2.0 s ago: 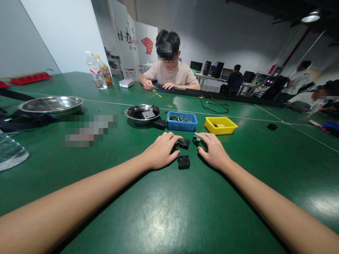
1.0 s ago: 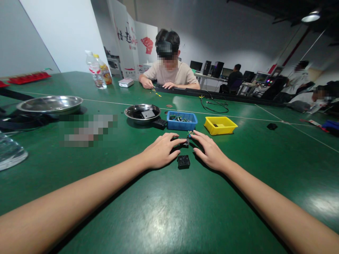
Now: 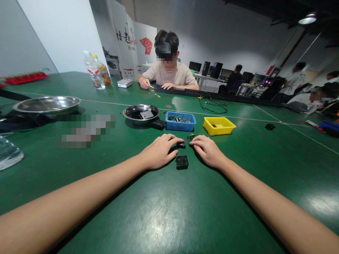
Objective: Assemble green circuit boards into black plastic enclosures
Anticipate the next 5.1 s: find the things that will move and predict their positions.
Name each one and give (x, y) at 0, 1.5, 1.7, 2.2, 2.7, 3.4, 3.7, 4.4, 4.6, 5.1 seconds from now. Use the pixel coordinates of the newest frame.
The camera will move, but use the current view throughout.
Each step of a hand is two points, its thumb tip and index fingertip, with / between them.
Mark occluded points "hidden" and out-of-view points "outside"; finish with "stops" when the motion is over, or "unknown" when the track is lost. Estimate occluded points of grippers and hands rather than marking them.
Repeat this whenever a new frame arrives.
small green circuit board: (191, 138) (191, 139) (191, 134) (190, 136) (194, 141) (199, 141) (196, 141) stops
left hand: (177, 151)/(184, 142) (175, 150)/(180, 138) (175, 149)/(178, 138) (175, 149)/(184, 141) stops
right hand: (194, 145)/(187, 147) (196, 146)/(190, 147) (195, 148)/(188, 145) (194, 146)/(188, 132) (193, 144)/(193, 141) (196, 139)/(195, 139) (197, 140)/(196, 138) (198, 141)/(193, 141) stops

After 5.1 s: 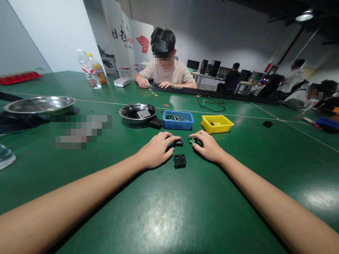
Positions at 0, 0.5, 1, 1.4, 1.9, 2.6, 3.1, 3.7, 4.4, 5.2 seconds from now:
left hand: (173, 148)/(181, 139) (169, 145)/(169, 131) (170, 146)/(179, 139) (171, 148)/(181, 142) (173, 149)/(182, 139) (172, 148)/(180, 139) (171, 147)/(175, 137) stops
right hand: (193, 144)/(188, 138) (194, 144)/(190, 137) (197, 144)/(190, 136) (198, 143)/(192, 135) (196, 140)/(196, 141) (194, 143)/(191, 144) stops

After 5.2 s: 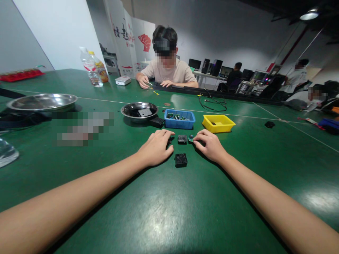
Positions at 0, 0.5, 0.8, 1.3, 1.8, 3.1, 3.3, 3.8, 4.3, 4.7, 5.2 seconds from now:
thin black plastic frame: (171, 140) (171, 140) (171, 141) (171, 140) (171, 140) (165, 138) (165, 135) stops
left hand: (172, 146)/(174, 136) (172, 146)/(174, 136) (172, 146)/(174, 135) (172, 146)/(174, 136) (172, 146)/(175, 136) (170, 144)/(170, 131) stops

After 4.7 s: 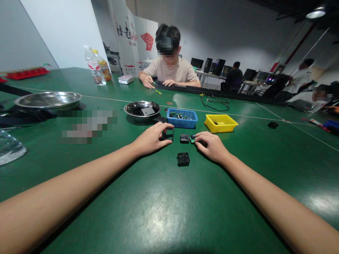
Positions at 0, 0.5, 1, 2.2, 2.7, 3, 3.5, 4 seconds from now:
right hand: (196, 143)/(195, 145) (197, 143)/(194, 140) (197, 143)/(194, 141) (197, 142)/(197, 143) (197, 143)/(196, 138) (198, 143)/(195, 137) (198, 141)/(197, 139) (199, 138)/(196, 134)

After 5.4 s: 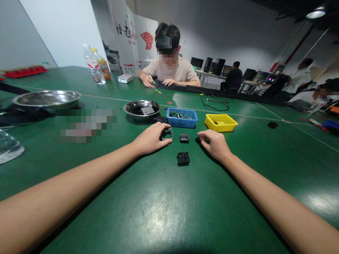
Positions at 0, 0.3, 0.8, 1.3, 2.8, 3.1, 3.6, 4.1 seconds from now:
small green circuit board: (200, 138) (199, 136) (191, 145) (189, 146) (192, 149) (193, 149) stops
left hand: (172, 141)/(171, 128) (171, 140)/(170, 130) (190, 154)/(193, 139) (189, 154)/(190, 140) (187, 151)/(195, 146) (188, 151)/(195, 146) (187, 150)/(189, 146) (187, 149)/(187, 143)
right hand: (201, 139)/(196, 137) (200, 136)/(200, 132) (194, 148)/(195, 140) (193, 153)/(193, 141) (197, 152)/(199, 154) (197, 152)/(198, 152) (197, 152)/(198, 153) (198, 149)/(198, 151)

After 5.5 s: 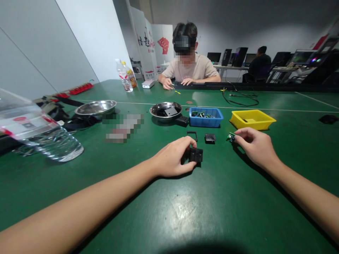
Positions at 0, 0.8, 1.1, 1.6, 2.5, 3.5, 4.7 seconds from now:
small green circuit board: (231, 137) (232, 137) (232, 137) (231, 138) (231, 135) (231, 136) (220, 146)
left hand: (193, 163)/(196, 151) (193, 155)/(197, 145) (193, 155)/(197, 146) (194, 156)/(196, 147) (194, 155)/(195, 147) (193, 154)/(195, 146) (196, 156)/(200, 146)
right hand: (235, 137)/(234, 136) (221, 152)/(220, 154) (222, 152)/(221, 155) (228, 141)/(226, 140) (231, 138)/(229, 131) (233, 133)/(224, 131) (221, 141)/(214, 139)

